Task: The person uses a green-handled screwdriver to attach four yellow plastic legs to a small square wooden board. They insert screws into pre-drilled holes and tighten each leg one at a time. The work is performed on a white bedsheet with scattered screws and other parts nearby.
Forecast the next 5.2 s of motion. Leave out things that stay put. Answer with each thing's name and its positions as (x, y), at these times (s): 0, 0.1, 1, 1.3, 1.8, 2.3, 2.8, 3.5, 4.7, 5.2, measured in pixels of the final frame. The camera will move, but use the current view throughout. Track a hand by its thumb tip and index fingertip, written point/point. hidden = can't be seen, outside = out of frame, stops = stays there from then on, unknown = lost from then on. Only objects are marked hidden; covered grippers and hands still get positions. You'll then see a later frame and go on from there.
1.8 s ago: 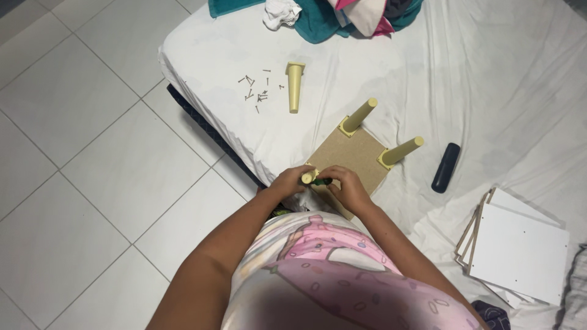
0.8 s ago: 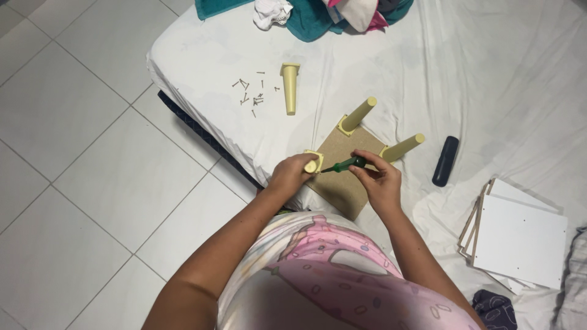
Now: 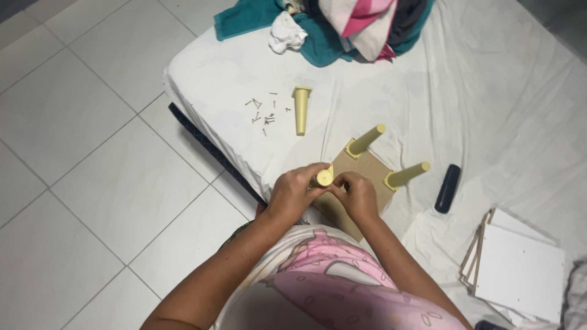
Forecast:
green-handled screwdriver: (342, 187) (336, 184) (303, 148) (295, 135) (370, 203) (387, 242) (405, 239) (429, 236) (417, 171) (420, 181)
square wooden board with legs: (356, 188) (356, 188) (356, 188) (356, 188) (356, 188) (356, 188) (356, 188) (363, 183) (382, 153) (381, 151)
yellow plastic leg: (323, 177) (317, 175) (214, 144) (215, 132) (309, 84) (330, 84) (327, 94) stops
left hand: (329, 189)/(326, 165) (324, 186)/(321, 163) (226, 159)/(218, 145) (226, 152)/(221, 141) (302, 113)/(308, 91) (326, 131)/(331, 114) (372, 136)/(378, 129) (384, 174)/(395, 166) (316, 197)/(315, 189) (327, 173)/(329, 145)
right hand: (328, 187)/(337, 183) (324, 186)/(330, 179) (281, 121)/(281, 119) (279, 109)/(281, 103) (376, 202)/(388, 190) (392, 242)/(410, 248) (405, 242)/(416, 241) (441, 190)/(435, 198) (413, 175)/(419, 162) (420, 178)/(432, 174)

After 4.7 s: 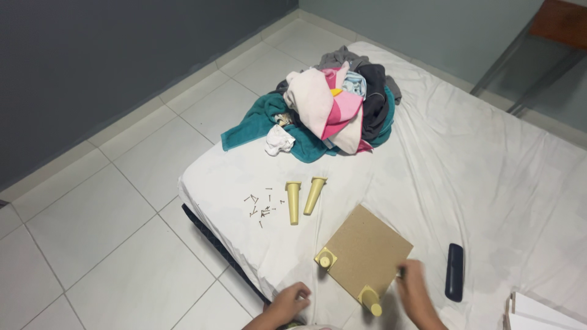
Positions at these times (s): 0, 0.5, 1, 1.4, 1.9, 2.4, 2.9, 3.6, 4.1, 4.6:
green-handled screwdriver: (401, 272) (403, 285) (397, 303) (382, 283) (383, 293) (362, 284) (359, 277) (347, 273) (348, 269) (344, 274)
left hand: (309, 304)/(308, 295) (318, 276)/(317, 246) (322, 276)/(326, 266) (332, 288)/(334, 269) (339, 277)/(347, 266) (314, 292)/(321, 279) (296, 305)/(300, 291) (346, 284)/(351, 258) (349, 278)/(348, 256) (347, 283)/(350, 259)
right hand: (399, 276)/(401, 263) (402, 282)/(414, 276) (397, 305)/(406, 300) (380, 286)/(389, 278) (372, 288)/(382, 284) (366, 282)/(373, 280) (363, 274)/(369, 273) (345, 280)/(348, 268) (343, 279)/(352, 263) (346, 271)/(354, 278)

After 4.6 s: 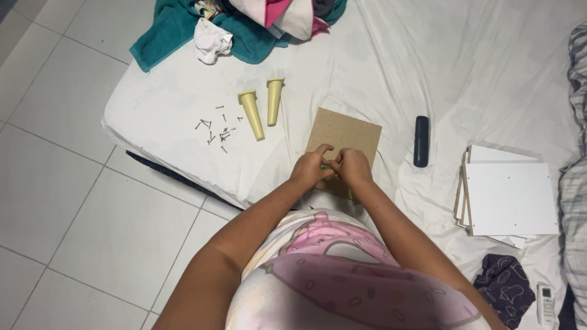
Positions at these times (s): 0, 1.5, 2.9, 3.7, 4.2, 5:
green-handled screwdriver: (327, 166) (333, 158) (346, 158) (337, 160) (330, 161) (337, 163)
left hand: (332, 173)/(331, 149) (334, 170)/(327, 157) (341, 166)/(340, 155) (337, 166)/(334, 158) (331, 167)/(324, 158) (330, 168)/(328, 161)
right hand: (330, 162)/(338, 167) (328, 161)/(333, 158) (338, 157)/(347, 152) (330, 163)/(339, 159) (329, 164)/(334, 152) (327, 166)/(337, 158)

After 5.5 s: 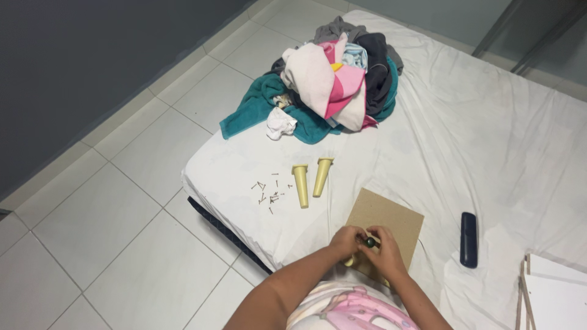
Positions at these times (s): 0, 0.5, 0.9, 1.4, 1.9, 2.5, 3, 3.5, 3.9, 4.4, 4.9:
green-handled screwdriver: (369, 242) (363, 230) (354, 235) (353, 234) (355, 232) (357, 233) (350, 239) (346, 237) (353, 234) (347, 231) (348, 234)
left hand: (362, 249)/(366, 239) (366, 241)/(364, 231) (351, 245)/(352, 236) (351, 244)/(354, 234) (350, 242)/(352, 235) (349, 241)/(358, 237) (348, 248)/(350, 240) (351, 247)/(354, 236) (355, 239)/(354, 231) (348, 240)/(348, 230) (354, 247)/(361, 229)
right hand: (364, 247)/(370, 231) (366, 236)/(367, 224) (355, 241)/(355, 229) (354, 240)/(355, 229) (352, 237)/(355, 226) (351, 237)/(360, 233) (349, 245)/(348, 237) (354, 248)/(344, 241) (344, 237)/(352, 232) (344, 238)/(348, 221) (354, 238)/(352, 230)

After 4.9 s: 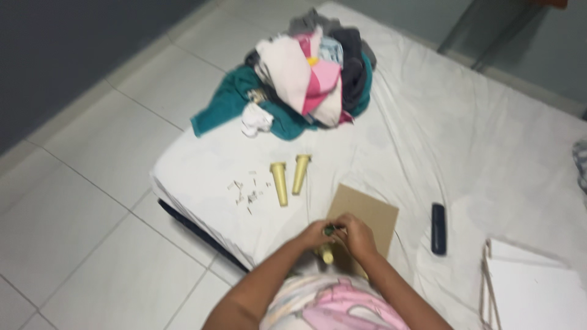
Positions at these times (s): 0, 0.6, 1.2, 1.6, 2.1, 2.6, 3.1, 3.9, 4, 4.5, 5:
green-handled screwdriver: (330, 229) (338, 223) (344, 218) (338, 222) (333, 229) (334, 230) (335, 228) (334, 229) (336, 228) (330, 224) (326, 239)
left hand: (336, 241)/(342, 224) (337, 232)/(338, 216) (340, 229)/(333, 218) (338, 230)/(339, 220) (338, 238)/(339, 223) (333, 242)/(332, 229) (332, 236)/(329, 227) (330, 236)/(328, 228) (333, 237)/(327, 229) (333, 229)/(334, 219) (328, 244)/(329, 237)
right hand: (336, 233)/(334, 225) (337, 223)/(340, 218) (336, 221)/(345, 218) (339, 225)/(333, 219) (337, 234)/(331, 223) (331, 234)/(334, 226) (331, 232)/(337, 222) (326, 230)/(334, 219) (327, 230)/(334, 222) (329, 230)/(328, 219) (325, 245)/(321, 233)

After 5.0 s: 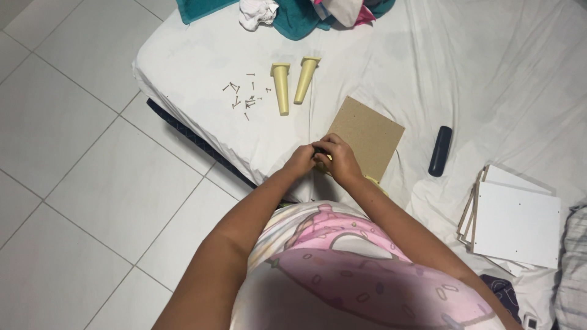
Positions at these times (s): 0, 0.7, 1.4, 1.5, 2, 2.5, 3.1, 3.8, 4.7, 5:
green-handled screwdriver: (318, 150) (321, 153) (314, 161) (313, 161) (313, 155) (313, 155) (318, 150) (316, 154) stops
right hand: (316, 157)/(313, 144) (320, 158)/(317, 146) (321, 169)/(318, 168) (319, 170)/(318, 171) (310, 162)/(319, 157) (317, 164)/(323, 160) (314, 160)/(318, 145) (315, 159)/(314, 153) (316, 158)/(318, 149) (322, 161)/(318, 154)

